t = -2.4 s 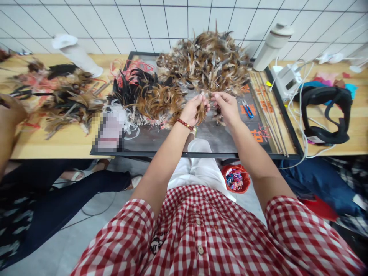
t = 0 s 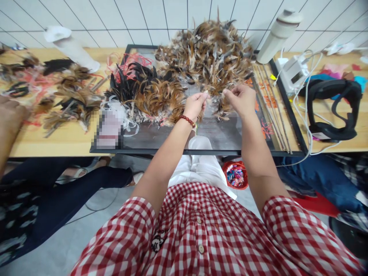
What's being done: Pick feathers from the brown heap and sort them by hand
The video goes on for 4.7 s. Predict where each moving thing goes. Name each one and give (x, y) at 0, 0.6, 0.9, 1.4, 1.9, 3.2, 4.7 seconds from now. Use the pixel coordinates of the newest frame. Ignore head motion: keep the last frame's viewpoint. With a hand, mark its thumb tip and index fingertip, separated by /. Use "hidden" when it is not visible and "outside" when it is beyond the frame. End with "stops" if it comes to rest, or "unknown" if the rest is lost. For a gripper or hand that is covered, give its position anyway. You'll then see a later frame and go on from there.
left hand: (209, 92)/(209, 99) (210, 88)/(209, 94) (207, 86)/(208, 93) (199, 85)/(203, 85) (205, 87)/(207, 91) (208, 85)/(209, 93) (196, 88)/(199, 95)
right hand: (221, 90)/(227, 96) (209, 94)/(217, 101) (208, 95)/(212, 103) (214, 94)/(215, 99) (211, 92)/(211, 98) (214, 90)/(211, 90) (211, 104)/(215, 105)

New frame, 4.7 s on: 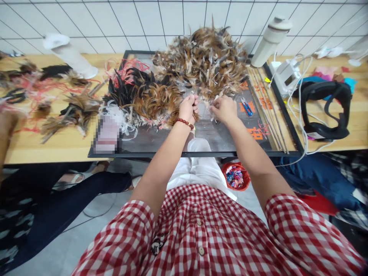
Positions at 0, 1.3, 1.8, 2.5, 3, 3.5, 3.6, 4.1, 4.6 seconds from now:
small bunch of brown feathers: (195, 110) (200, 105) (204, 106) (207, 107) (206, 112) (204, 111) (203, 110) (194, 108) (202, 103)
left hand: (194, 91)/(196, 97) (201, 90)/(204, 92) (207, 92)/(208, 96) (213, 95)/(210, 103) (214, 93)/(212, 106) (211, 96)/(208, 103) (206, 93)/(206, 100) (190, 86)/(193, 94) (204, 89)/(205, 99)
right hand: (209, 106)/(212, 107) (205, 97)/(210, 103) (202, 100)/(209, 104) (210, 92)/(208, 90) (208, 94)/(211, 100) (215, 86)/(213, 93) (215, 89)/(215, 93) (209, 109)/(209, 111) (203, 97)/(209, 102)

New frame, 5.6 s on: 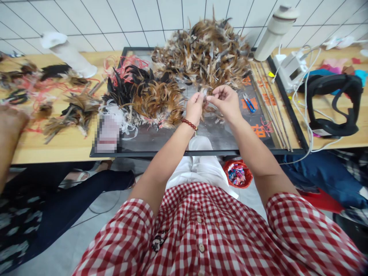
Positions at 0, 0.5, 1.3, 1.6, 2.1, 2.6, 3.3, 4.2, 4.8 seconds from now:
small bunch of brown feathers: (204, 102) (208, 106) (193, 100) (205, 100) (198, 100) (198, 102) (202, 105) (206, 103) (207, 106)
left hand: (206, 86)/(206, 96) (217, 89)/(213, 101) (194, 83)/(196, 92) (206, 85)/(206, 92) (200, 85)/(200, 94) (200, 90)/(200, 96) (202, 91)/(204, 94) (209, 93)/(207, 99) (214, 93)/(211, 100)
right hand: (203, 95)/(212, 93) (209, 89)/(212, 96) (202, 101)/(207, 104) (204, 90)/(209, 99) (218, 90)/(217, 93) (218, 91)/(217, 94) (212, 90)/(211, 93) (211, 91)/(214, 95) (210, 95)/(208, 94)

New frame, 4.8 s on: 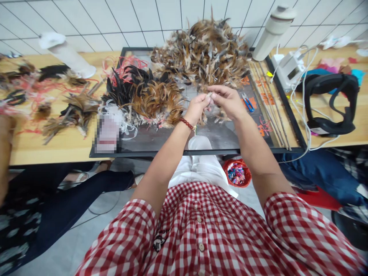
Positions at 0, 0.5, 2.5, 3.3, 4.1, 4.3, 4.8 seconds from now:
small bunch of brown feathers: (206, 106) (200, 103) hidden (199, 105) (203, 103) (204, 102) (195, 101)
left hand: (213, 93)/(210, 100) (202, 85)/(202, 96) unknown
right hand: (209, 95)/(208, 94) (208, 106)/(206, 105) (217, 91)/(219, 99) (201, 107)/(201, 106) (215, 87)/(213, 92) (210, 91)/(208, 95) (207, 93)/(209, 95)

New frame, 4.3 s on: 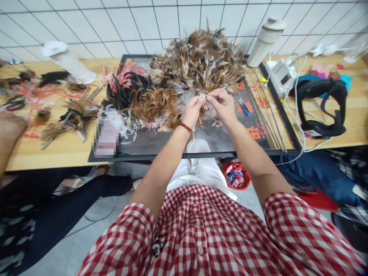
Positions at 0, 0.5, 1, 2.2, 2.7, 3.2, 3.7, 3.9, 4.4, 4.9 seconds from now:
small bunch of brown feathers: (202, 107) (192, 105) (191, 105) (204, 108) (202, 113) (201, 112) (204, 101) (203, 99) (204, 105) (207, 107)
left hand: (206, 92)/(204, 104) (189, 84)/(196, 94) (183, 85)/(189, 94) (206, 98)/(204, 107) (210, 98)/(206, 107) (208, 95)/(206, 104) (206, 95)/(202, 101) (203, 92)/(201, 94) (207, 99)/(206, 108) (210, 99)/(210, 107)
right hand: (207, 96)/(205, 99) (205, 98)/(207, 100) (202, 114)/(203, 114) (205, 99)/(208, 101) (206, 101)/(202, 101) (205, 96)/(203, 100) (214, 89)/(210, 93) (210, 90)/(208, 94) (207, 95)/(204, 100) (207, 96)/(205, 101)

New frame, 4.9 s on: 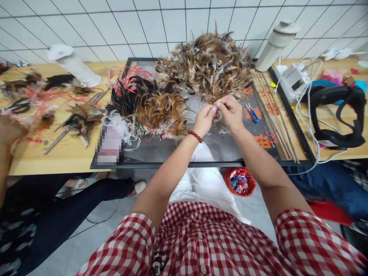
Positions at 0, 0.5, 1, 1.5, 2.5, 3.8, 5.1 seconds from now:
small bunch of brown feathers: (214, 113) (212, 111) (206, 109) (202, 113) (205, 110) (213, 113) (211, 112)
pink rubber band: hidden hidden (268, 133) (213, 102) (210, 109) (215, 111) (212, 111)
left hand: (218, 105)/(217, 113) (213, 102)/(214, 110) (207, 97)/(210, 105) (204, 97)/(207, 101) (206, 97)/(208, 106) (213, 109)/(213, 115) (209, 107)/(211, 112)
right hand: (216, 102)/(213, 107) (216, 106)/(219, 106) (271, 134)/(275, 136) (214, 98)/(217, 102) (213, 109)/(216, 111) (213, 113)/(216, 115) (212, 117)/(210, 120)

